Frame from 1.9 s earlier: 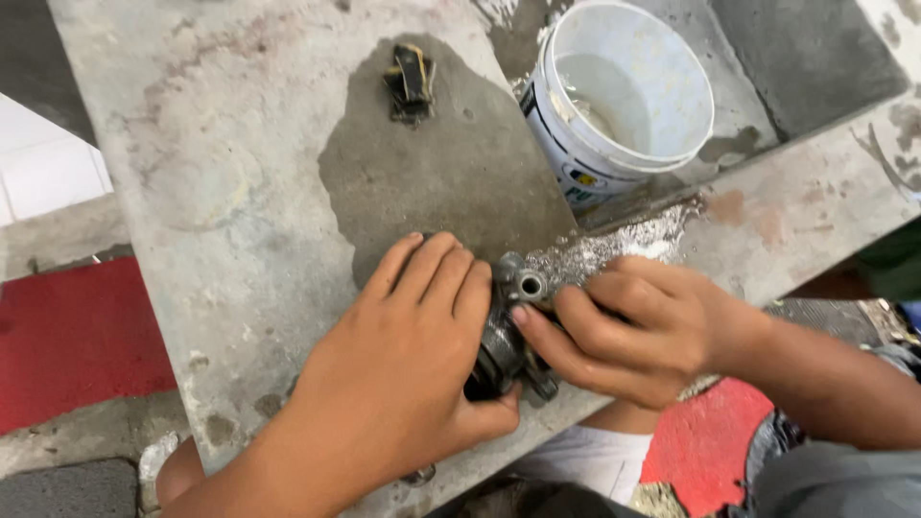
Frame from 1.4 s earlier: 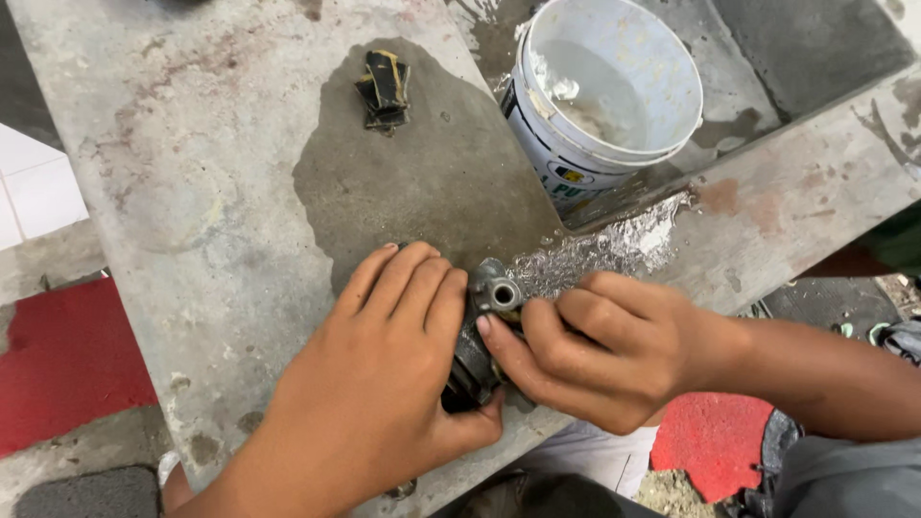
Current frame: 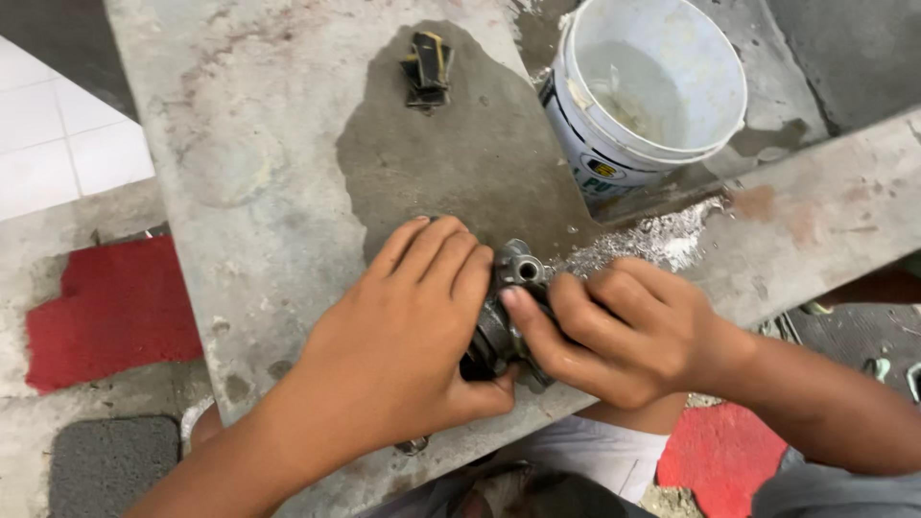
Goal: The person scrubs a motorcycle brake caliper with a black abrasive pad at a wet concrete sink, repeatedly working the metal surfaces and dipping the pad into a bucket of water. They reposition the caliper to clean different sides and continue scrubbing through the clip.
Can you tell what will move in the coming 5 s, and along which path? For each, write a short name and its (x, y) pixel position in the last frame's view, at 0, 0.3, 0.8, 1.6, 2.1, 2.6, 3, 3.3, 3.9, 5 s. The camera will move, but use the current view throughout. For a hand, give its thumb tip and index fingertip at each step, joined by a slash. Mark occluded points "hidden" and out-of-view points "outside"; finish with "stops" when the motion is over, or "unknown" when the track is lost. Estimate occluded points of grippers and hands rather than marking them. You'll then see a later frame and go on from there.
black abrasive pad: (535, 298) (539, 299) (531, 305) (548, 309) (603, 310) (581, 308) (563, 314) (553, 313) stops
left hand: (492, 382)/(474, 259) (494, 382)/(473, 258) (502, 390)/(481, 260) (503, 387)/(477, 259) (515, 380)/(480, 261) (509, 376)/(477, 272) (507, 382)/(479, 270) (508, 382)/(479, 268) (512, 390)/(466, 262) (522, 403)/(475, 269)
right hand: (550, 306)/(509, 295) (556, 313)/(514, 296) (554, 327)/(513, 302) (556, 331)/(506, 294) (597, 306)/(590, 277) (579, 307)/(537, 305) (566, 301)/(528, 304) (554, 300)/(512, 298) (565, 315)/(516, 304) (571, 339)/(512, 303)

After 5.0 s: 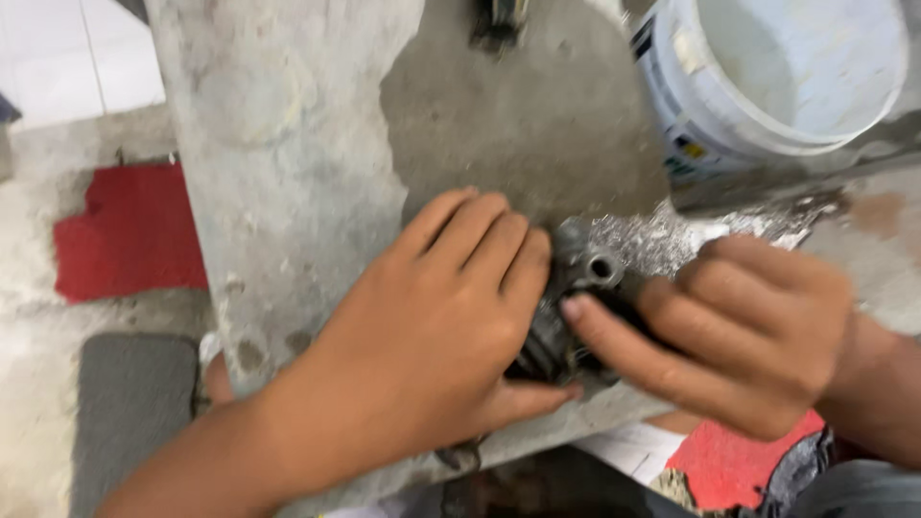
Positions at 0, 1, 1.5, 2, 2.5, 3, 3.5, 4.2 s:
metal brake caliper: (547, 334) (529, 335) (539, 335) (550, 336) (547, 336) (525, 321) (526, 309) (556, 305)
black abrasive pad: (622, 307) (615, 306) (608, 303) (609, 302) (617, 329) (611, 326) (630, 312) (614, 264)
left hand: (562, 404)/(529, 246) (551, 386)/(520, 236) (556, 392)/(527, 242) (555, 394)/(531, 242) (551, 398)/(525, 245) (527, 369)/(552, 223) (505, 346)/(545, 216) (537, 354)/(487, 208)
right hand: (632, 343)/(572, 295) (657, 355)/(576, 297) (640, 336)/(585, 301) (640, 334)/(582, 295) (626, 311)/(596, 293) (639, 302)/(601, 280) (641, 290)/(600, 277) (583, 315)/(549, 168)

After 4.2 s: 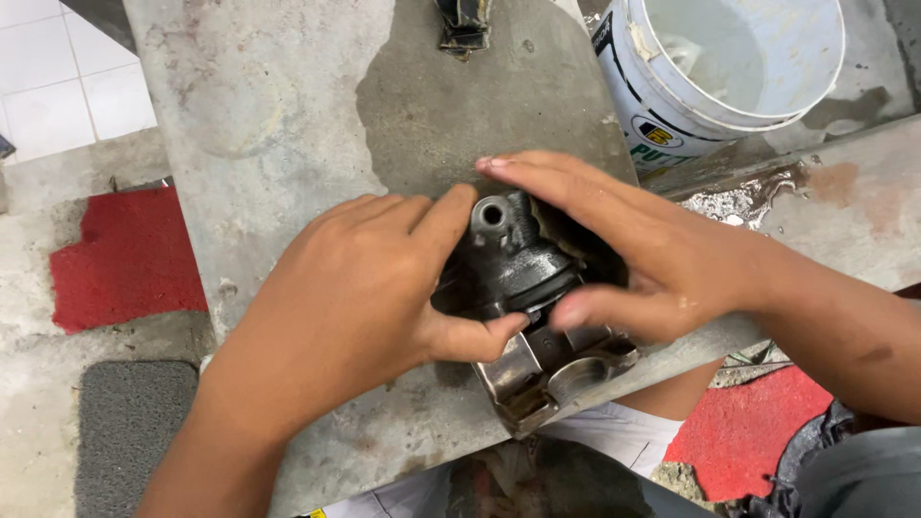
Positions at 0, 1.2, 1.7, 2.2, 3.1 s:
metal brake caliper: (532, 291) (534, 293) (530, 296) (529, 300) (510, 304)
black abrasive pad: (583, 248) (603, 239) (605, 242) (628, 227) hidden
left hand: (519, 340)/(463, 204) (510, 318)/(490, 194) (510, 319)/(496, 169) (521, 326)/(508, 168) (654, 215)/(584, 152)
right hand: (560, 299)/(514, 161) (571, 301)/(521, 174) (577, 297)/(536, 163) (595, 272)/(551, 168) outside

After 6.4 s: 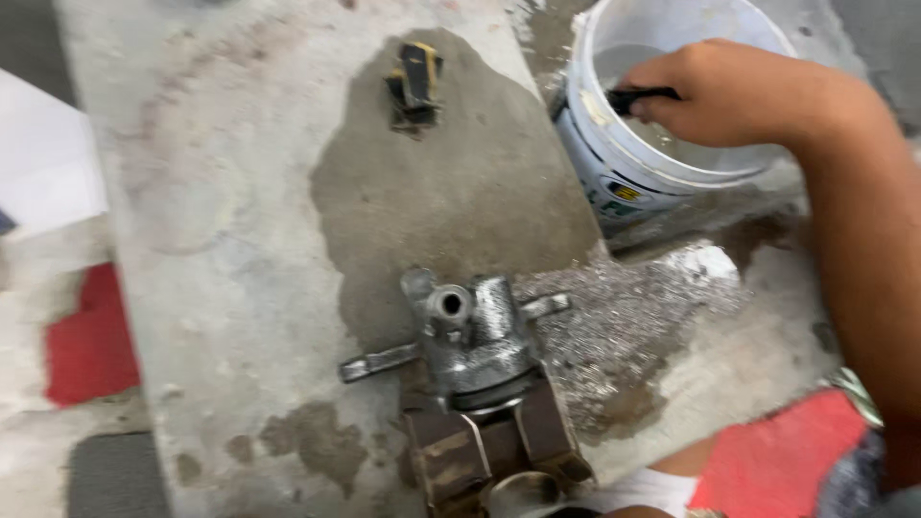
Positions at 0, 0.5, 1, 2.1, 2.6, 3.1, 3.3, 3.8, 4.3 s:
metal brake caliper: (486, 388) (486, 388) (486, 388) (504, 394) (498, 377) (498, 402) (499, 406) (496, 407) (499, 372)
black abrasive pad: (640, 98) (640, 97) (638, 78) (638, 70) (645, 74) (652, 79) (654, 86) (652, 124) hidden
right hand: (647, 110)/(623, 97) (643, 111)/(623, 95) (629, 87)/(605, 71) (650, 82)/(663, 79) unknown

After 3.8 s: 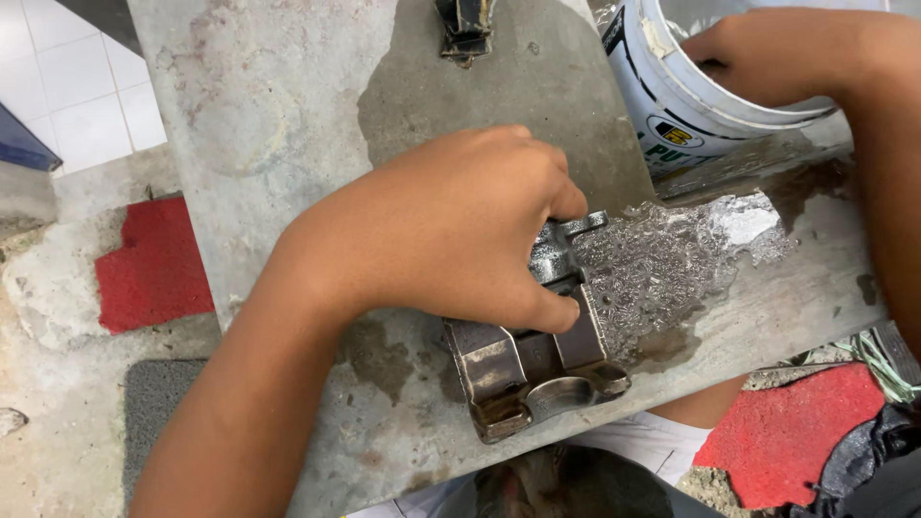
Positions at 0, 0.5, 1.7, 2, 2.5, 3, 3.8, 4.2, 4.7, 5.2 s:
metal brake caliper: (532, 340) (541, 307) (531, 343) (527, 340) (532, 331) (533, 328) (530, 318) (538, 297) (541, 291) (537, 287)
black abrasive pad: (708, 65) hidden (630, 359) (615, 358) (623, 356) (643, 338) (595, 359) (587, 348) (569, 349) (579, 346)
left hand: (566, 313)/(568, 218) (588, 235)/(559, 232) (550, 259)/(520, 267) (552, 258)/(528, 265) (556, 256)/(516, 259) (562, 253)/(507, 248) (564, 246)/(522, 238) (580, 227)/(572, 211) (599, 219)/(598, 196) (591, 218)/(605, 193)

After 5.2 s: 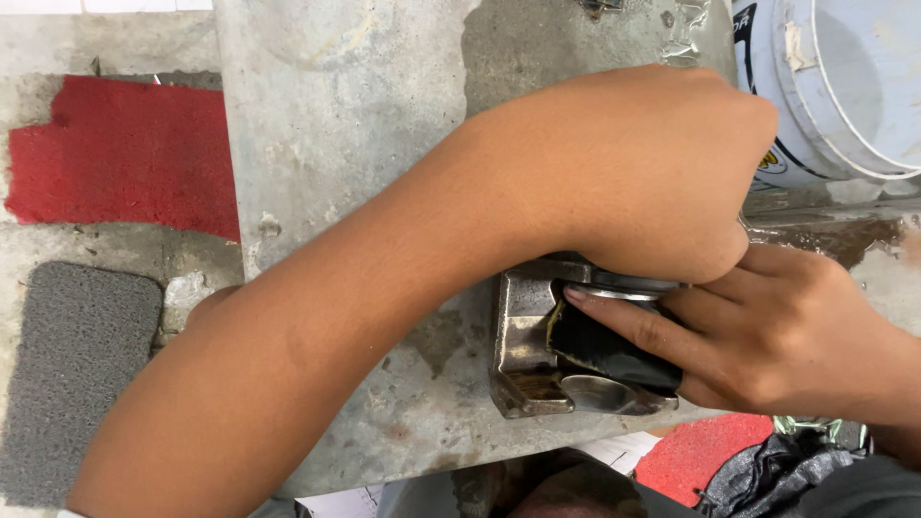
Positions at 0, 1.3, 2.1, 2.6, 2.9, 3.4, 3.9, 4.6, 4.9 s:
metal brake caliper: (561, 276) (548, 280) (548, 294) (553, 294) (547, 294) (550, 298) (553, 297) stops
black abrasive pad: (604, 345) (585, 341) (598, 344) (602, 344) (609, 344) (613, 347) (610, 348) (622, 356) (644, 362)
left hand: (675, 220)/(686, 197) (658, 235)/(636, 215) (657, 241)/(635, 220) (667, 240)/(661, 208) (678, 232)/(678, 198) (670, 227)/(677, 199) (675, 222)/(691, 197) (673, 241)/(665, 208) (672, 230)/(672, 201)
right hand: (699, 346)/(594, 297) (678, 352)/(593, 302) (676, 345)/(582, 301) (702, 352)/(606, 300) (718, 350)/(605, 306) (728, 355)/(626, 303) (724, 367)/(615, 298) (729, 370)/(623, 311) (735, 371)/(618, 308)

